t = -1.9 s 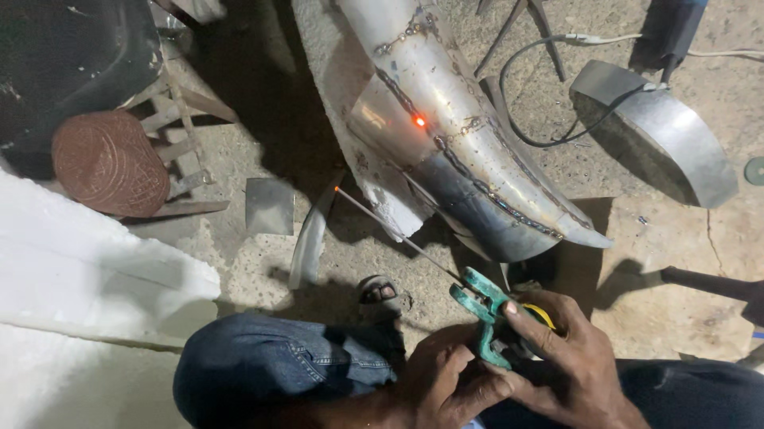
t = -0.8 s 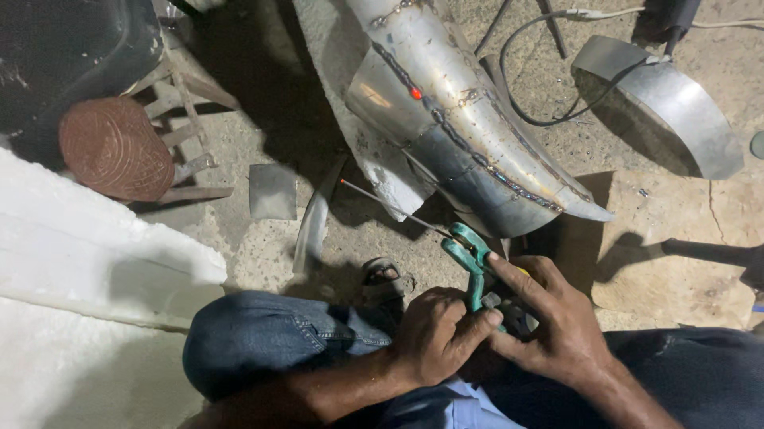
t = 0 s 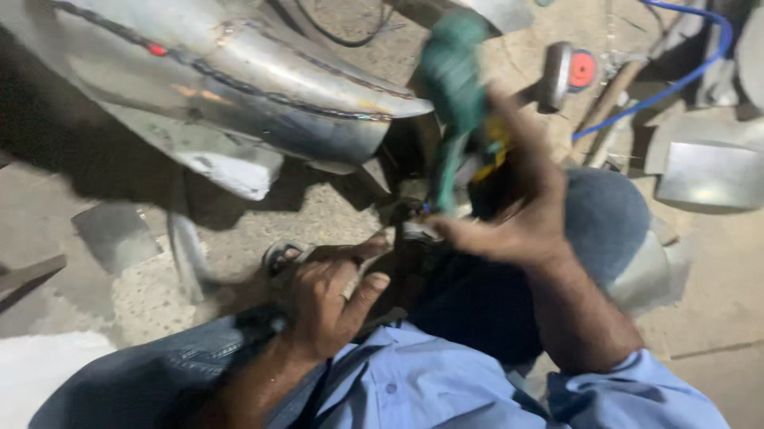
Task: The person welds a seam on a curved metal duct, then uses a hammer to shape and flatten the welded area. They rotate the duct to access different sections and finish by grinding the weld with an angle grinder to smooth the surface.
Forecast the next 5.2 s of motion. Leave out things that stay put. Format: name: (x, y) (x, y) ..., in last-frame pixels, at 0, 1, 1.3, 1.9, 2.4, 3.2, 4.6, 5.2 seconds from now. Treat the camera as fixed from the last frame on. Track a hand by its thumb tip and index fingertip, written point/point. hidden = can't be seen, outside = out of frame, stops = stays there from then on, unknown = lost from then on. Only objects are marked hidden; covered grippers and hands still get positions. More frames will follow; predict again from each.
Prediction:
green welding electrode holder: (454, 95) (547, 167) (546, 152) hidden hidden hidden hidden hidden
curved welded metal duct: (215, 77) (215, 77) (215, 77) (215, 77) (220, 32) (215, 44) (278, 61) (291, 83)
small steel hammer with wooden handle: hidden (603, 200) (614, 186) (639, 205) (717, 171) outside outside (430, 117)
left hand: (381, 274)/(368, 264) (320, 266)/(310, 251) (323, 244)/(314, 227) (280, 150)/(303, 151) (253, 124)/(272, 95) (232, 126)/(270, 102) (269, 108)/(299, 124) (276, 119)/(286, 126)
right hand: (438, 213)/(506, 98) (581, 151)/(553, 149) (590, 172)/(631, 170) (628, 191)/(619, 197) (658, 206)/(650, 223) (440, 132)/(472, 55) (388, 46)/outside (423, 196)/(444, 159)

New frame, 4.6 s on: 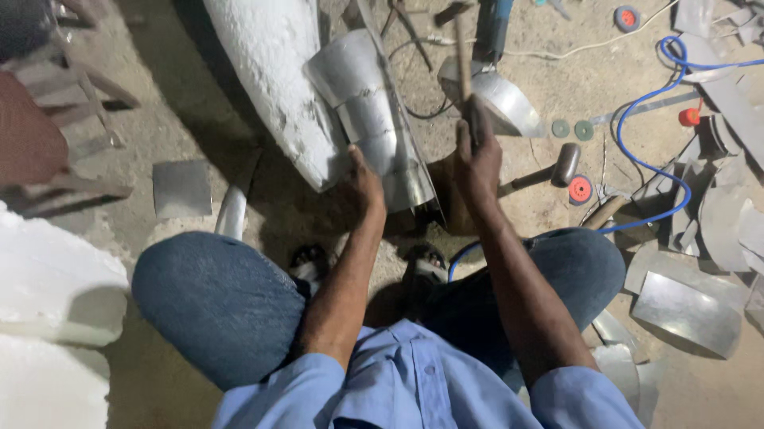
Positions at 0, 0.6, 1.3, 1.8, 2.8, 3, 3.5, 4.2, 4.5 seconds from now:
curved welded metal duct: (372, 113) (382, 132) (437, 116) (411, 102) (408, 97) (409, 88) (391, 155) (384, 151) (389, 128)
small steel hammer with wooden handle: (464, 72) (471, 178) (556, 227) (662, 285) (593, 243) (499, 163) (447, 165) (484, 165) (484, 165)
left hand: (352, 141)/(362, 163) (354, 150)/(351, 162) (339, 134)/(371, 141) (318, 138)/(341, 127) (314, 140)/(338, 131) (308, 140)/(329, 126) (268, 215)/(286, 193) (263, 207)/(286, 182) (267, 206)/(291, 185)
right hand: (459, 121)/(473, 92) (447, 238)/(469, 216) (526, 278)/(544, 260) (550, 276)/(561, 246) (521, 240)/(534, 221) (503, 232)/(522, 203) (461, 224)/(466, 196) (487, 211)/(478, 190) (658, 27)/outside

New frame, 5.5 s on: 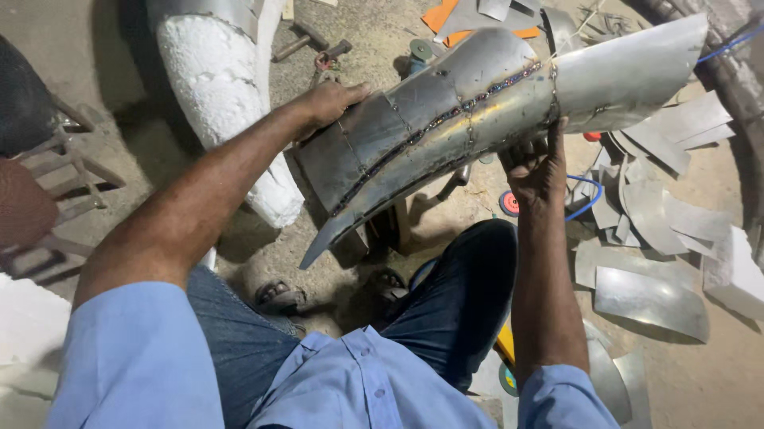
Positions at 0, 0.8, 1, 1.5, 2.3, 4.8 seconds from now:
curved welded metal duct: (477, 113) (475, 141) (473, 146) (454, 161) (423, 174) (385, 216)
left hand: (368, 86)/(357, 118) (403, 93)/(370, 112) (396, 109)/(363, 132) (373, 148)/(336, 167) (340, 145)/(317, 178) (344, 165)/(343, 188)
right hand: (566, 122)/(531, 118) (572, 162)/(519, 149) (578, 163)/(533, 140) (568, 154)/(518, 132) (544, 151)/(502, 138) unknown

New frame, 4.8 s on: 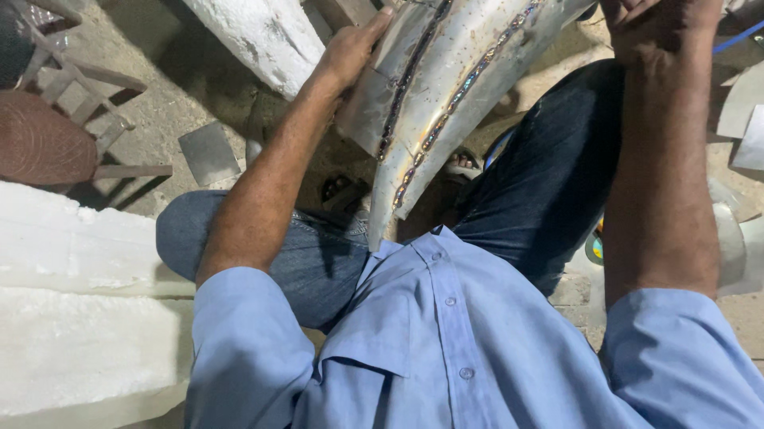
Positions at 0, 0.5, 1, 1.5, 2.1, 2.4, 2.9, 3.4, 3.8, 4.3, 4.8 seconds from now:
curved welded metal duct: (454, 77) (465, 66) (478, 41) (495, 28) (508, 17) (513, 10) (495, 12) (499, 3) (485, 15) (479, 14) outside
left hand: (389, 7)/(391, 43) (396, 1)/(393, 20) outside/(399, 16) outside/(416, 6) outside outside/(386, 38) (389, 3)/(383, 47) outside/(391, 27) outside/(386, 29) outside/(392, 14) (361, 7)/(369, 26)

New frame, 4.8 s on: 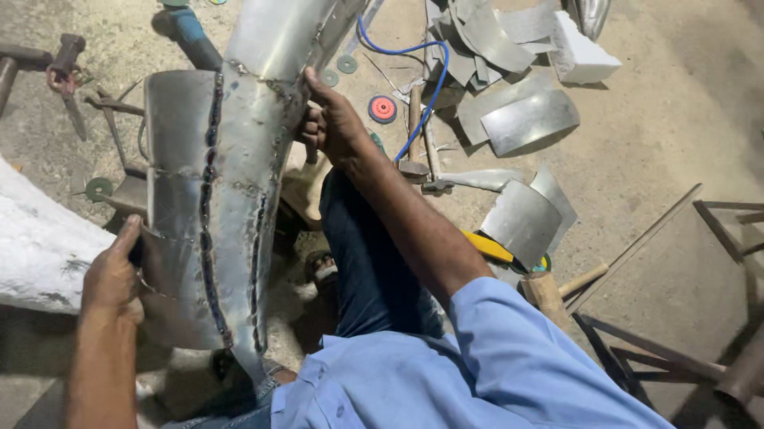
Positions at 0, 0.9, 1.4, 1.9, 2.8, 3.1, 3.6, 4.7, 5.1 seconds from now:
curved welded metal duct: (227, 167) (154, 166) hidden hidden (25, 340) (31, 349) outside (175, 167) (253, 180)
left hand: (130, 223)/(151, 227) (64, 243)/(96, 261) outside outside (91, 281)/outside outside outside (169, 285)/(192, 273) (227, 248)/(253, 246)
right hand: (310, 68)/(290, 92) (228, 44)/(188, 45) unknown

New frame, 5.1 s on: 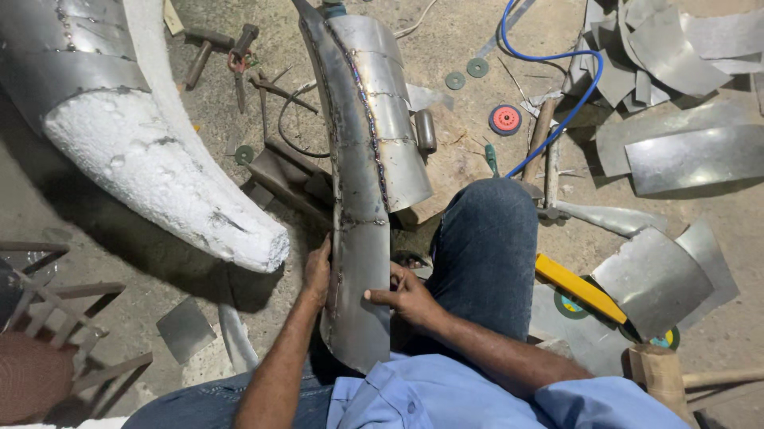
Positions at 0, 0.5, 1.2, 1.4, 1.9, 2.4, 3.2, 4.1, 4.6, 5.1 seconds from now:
curved welded metal duct: (364, 179) (373, 181) (421, 201) (431, 203) (404, 215) (399, 212) (417, 209) (372, 187) (391, 207) (424, 191)
wooden mallet: (666, 381) (666, 381) (666, 381) (666, 381) (666, 381) (666, 381) (666, 381) (672, 381) (655, 385) (646, 356)
left hand: (328, 236)/(350, 239) (329, 237)/(350, 239) (372, 255)/(384, 259) (378, 251)/(392, 258) (363, 247)/(377, 258) (369, 246)/(380, 254) (377, 239)/(397, 242) (353, 252)/(354, 262) (363, 236)/(362, 246) (368, 241)/(374, 247)
right hand: (368, 297)/(362, 271) (359, 313)/(356, 287) (385, 327)/(385, 311) (388, 332)/(388, 317) (390, 345)/(387, 316) (433, 372)/(427, 327) (427, 374)/(440, 358) (655, 368)/(661, 346) (673, 394)/(670, 371) (643, 357)/(644, 345)

